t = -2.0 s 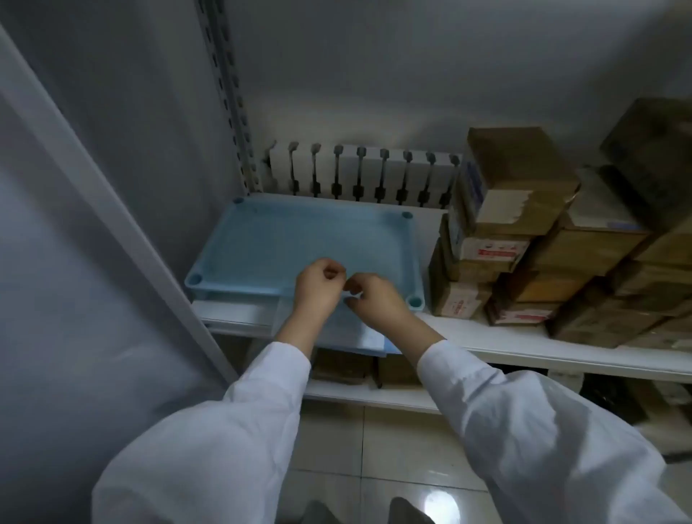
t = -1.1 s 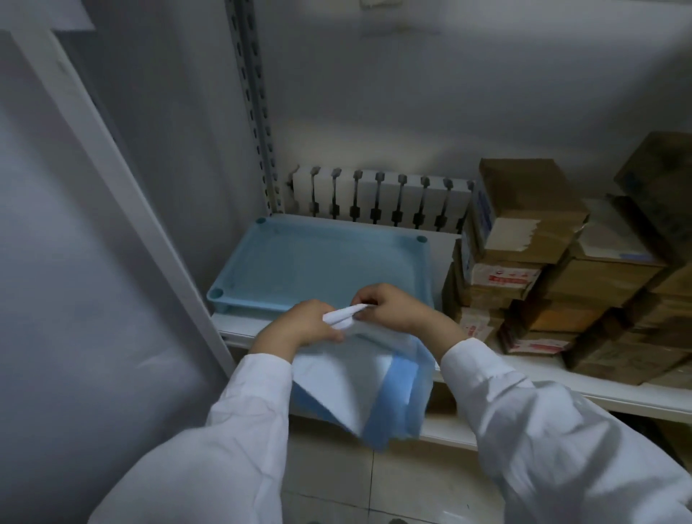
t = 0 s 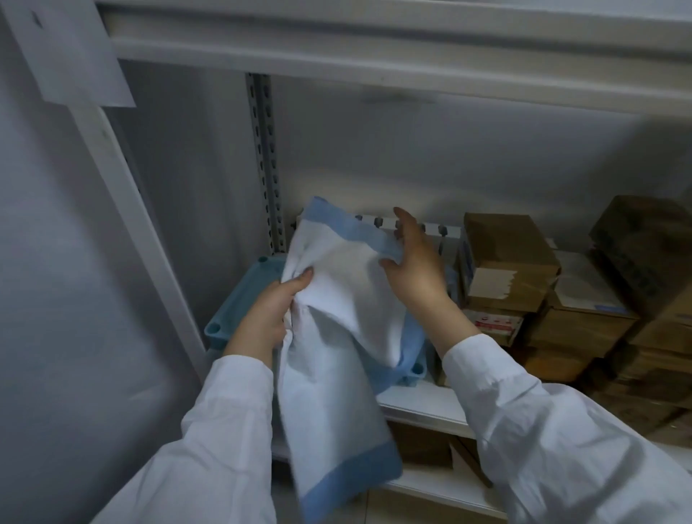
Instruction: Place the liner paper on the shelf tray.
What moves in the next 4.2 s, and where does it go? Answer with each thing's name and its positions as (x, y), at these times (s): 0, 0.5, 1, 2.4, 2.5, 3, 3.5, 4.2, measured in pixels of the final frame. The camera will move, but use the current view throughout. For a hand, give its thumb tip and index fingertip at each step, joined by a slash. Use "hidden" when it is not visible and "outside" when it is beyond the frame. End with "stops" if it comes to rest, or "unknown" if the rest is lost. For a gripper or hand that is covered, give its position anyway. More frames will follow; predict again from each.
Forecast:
white liner pad with blue border: (341, 330) (340, 280) (333, 295) (333, 292) (331, 299) (323, 302) (323, 303) (322, 307)
left hand: (315, 271)/(320, 277) (285, 253)/(307, 250) (269, 284)/(298, 286) (296, 309)/(297, 302) (293, 315)/(294, 309) (287, 298)/(282, 286) (262, 333)/(252, 334) (318, 339)/(314, 349)
right hand: (382, 253)/(394, 205) (365, 304)/(392, 284) (379, 248)/(381, 213) (389, 314)/(380, 301) (384, 330)/(374, 314) (368, 353)/(368, 330) (372, 351)/(362, 330) (360, 372)/(362, 359)

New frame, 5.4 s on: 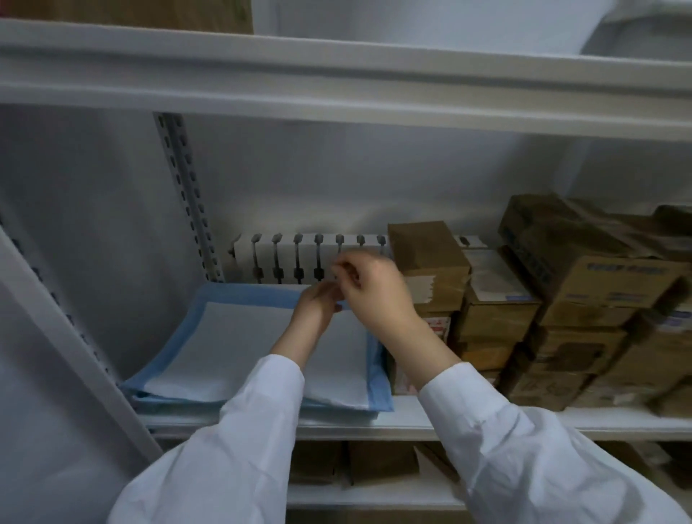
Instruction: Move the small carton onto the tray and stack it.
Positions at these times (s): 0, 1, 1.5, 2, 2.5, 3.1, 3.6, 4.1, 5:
brown carton with torn label: (430, 265) (368, 254) (335, 282) (320, 280) (262, 276) (209, 303) (216, 307) (212, 338) (218, 331)
carton with red sticker and shipping label: (435, 326) (435, 326) (418, 290) (404, 284) (319, 266) (255, 311) (250, 275) (209, 285) (189, 284)
left hand: (337, 290)/(346, 293) (352, 254)/(350, 260) (315, 287)/(314, 289) (298, 280)/(298, 285) (246, 277)/(249, 277) (200, 297)/(204, 305) (192, 307)/(203, 319) (192, 312)/(205, 320) (162, 278)/(191, 279)
right hand: (338, 264)/(331, 266) (436, 260)/(427, 257) (388, 318)/(413, 278) (384, 303)/(401, 271) (318, 255)/(350, 258) (271, 301)/(267, 309) (268, 278)/(262, 273) (221, 271)/(215, 278) (205, 281)/(208, 281)

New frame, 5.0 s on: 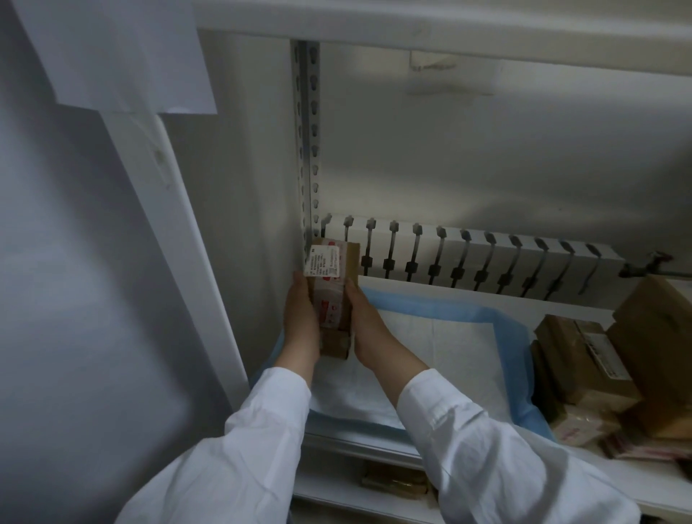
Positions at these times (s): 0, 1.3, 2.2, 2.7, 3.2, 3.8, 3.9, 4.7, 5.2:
carton with red sticker and shipping label: (332, 283) (328, 298) stops
small taped carton with barcode label: (587, 362) (587, 362) (568, 341) (551, 351) (515, 314) (395, 210) (358, 187) (328, 192) (327, 200)
small carton with red-print white sticker: (576, 421) (576, 421) (576, 421) (577, 410) (582, 341) (491, 256) (468, 247) (323, 256) (325, 263)
left hand: (298, 271)/(321, 272) (485, 297)/(468, 267) (571, 364)/(556, 373) (561, 347)/(560, 344) (518, 319)/(531, 317) (392, 229)/(400, 217) (355, 205)/(370, 199) (302, 174)/(316, 183) (288, 175)/(307, 206)
right hand: (344, 279)/(337, 277) (501, 303)/(489, 295) (592, 347)/(593, 332) (584, 366)/(567, 378) (561, 337)/(562, 318) (514, 258)/(487, 260) (498, 246)/(463, 249) (344, 228)/(329, 237) (352, 231)/(323, 242)

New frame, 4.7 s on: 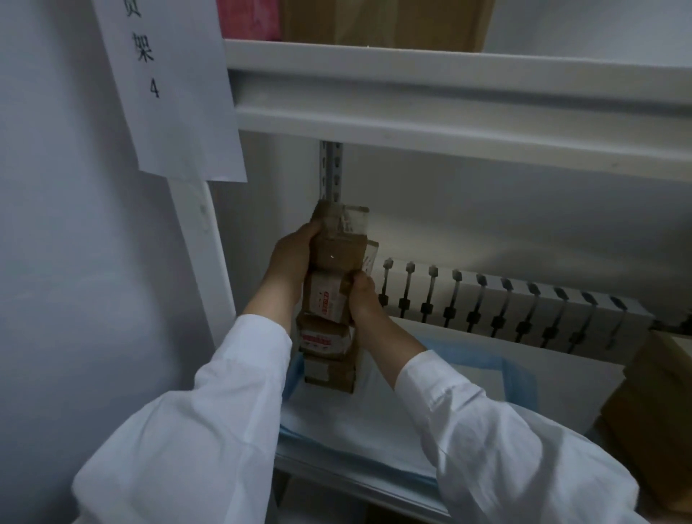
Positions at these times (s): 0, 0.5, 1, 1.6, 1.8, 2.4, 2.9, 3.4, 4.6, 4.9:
carton with large white label: (662, 384) (662, 384) (662, 384) (662, 384) (662, 384) (662, 384) (662, 384) (641, 381) (577, 368) (579, 372)
orange-taped carton: (649, 448) (649, 448) (649, 448) (649, 448) (649, 448) (649, 448) (649, 448) (649, 448) (665, 432) (670, 424)
left hand: (317, 221)/(328, 229) (305, 222)/(322, 247) (303, 224)/(332, 243) (308, 227)/(315, 245) (316, 235)/(293, 231) (456, 257)/(475, 248) (613, 361)/(616, 355) outside (582, 371)/(593, 377) (571, 370)/(583, 377)
right hand: (354, 268)/(341, 275) (360, 271)/(334, 279) (365, 270)/(338, 283) (377, 274)/(365, 279) (383, 277)/(369, 282) (495, 290)/(471, 293) outside/(664, 349) outside (666, 435)/outside (660, 424)/outside

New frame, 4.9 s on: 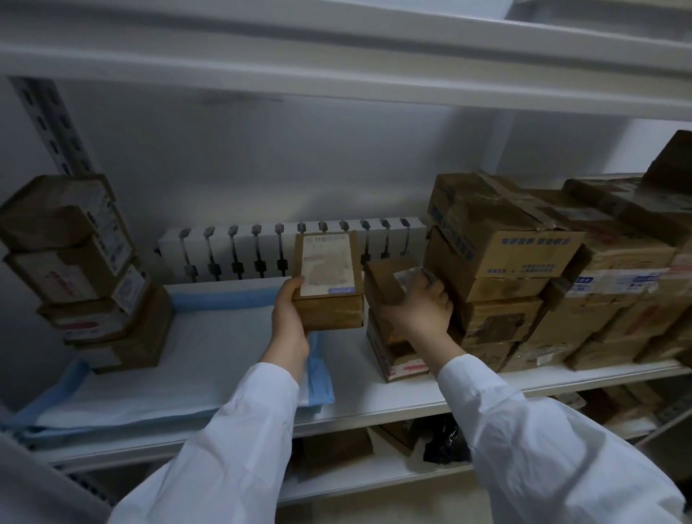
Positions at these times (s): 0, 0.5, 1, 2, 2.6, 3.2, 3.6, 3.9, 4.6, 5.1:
carton with large white label: (328, 279) (284, 268) (237, 306) (192, 319) (191, 349) stops
orange-taped carton: (396, 297) (359, 271) (313, 284) (247, 282) (189, 276) (174, 289) (171, 290) (171, 297) stops
flat brown carton with red sticker: (398, 359) (398, 359) (398, 359) (398, 359) (398, 359) (398, 359) (398, 359) (398, 359) (398, 359) (406, 332)
left hand: (303, 278)/(313, 280) (252, 283)/(263, 280) (212, 302)/(219, 313) (163, 311)/(175, 333) (137, 291)/(153, 285) (121, 289)/(140, 289) (138, 298)/(130, 304) (160, 287)/(134, 284) (328, 279)/(316, 270) (392, 331)/(387, 341)
right hand: (376, 298)/(420, 268) (381, 263)/(377, 270) (331, 272)/(322, 285) (253, 271)/(258, 279) (160, 278)/(209, 258) (177, 294)/(189, 276) (191, 289)/(199, 271) (231, 290)/(236, 273) (376, 291)/(379, 279) (395, 319)/(418, 314)

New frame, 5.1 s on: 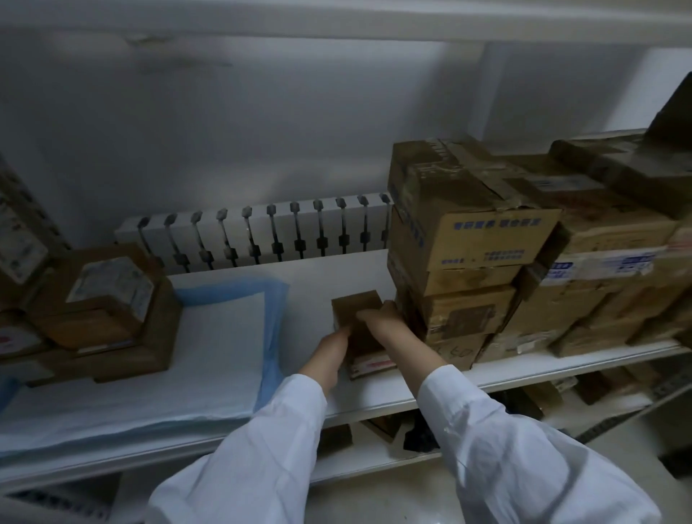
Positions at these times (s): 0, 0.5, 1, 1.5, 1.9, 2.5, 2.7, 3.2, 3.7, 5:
flat brown carton with red sticker: (362, 330) (352, 311) (308, 287) (220, 257) (165, 251) (97, 240) (59, 252) (69, 255) (83, 246) (83, 246)
left hand: (352, 326)/(349, 336) (357, 320)/(336, 322) (298, 286)/(302, 288) (210, 276)/(203, 260) (149, 278)/(137, 255) (12, 255)/(7, 249) outside outside/(2, 257) outside (418, 204)/(427, 217)
right hand: (356, 312)/(385, 304) (360, 304)/(374, 296) (315, 273)/(328, 258) (235, 267)/(248, 244) (173, 268)/(185, 239) (80, 244)/(101, 222) (34, 249)/(70, 231) (32, 241)/(82, 230) (65, 231)/(77, 233) (489, 172)/(518, 136)

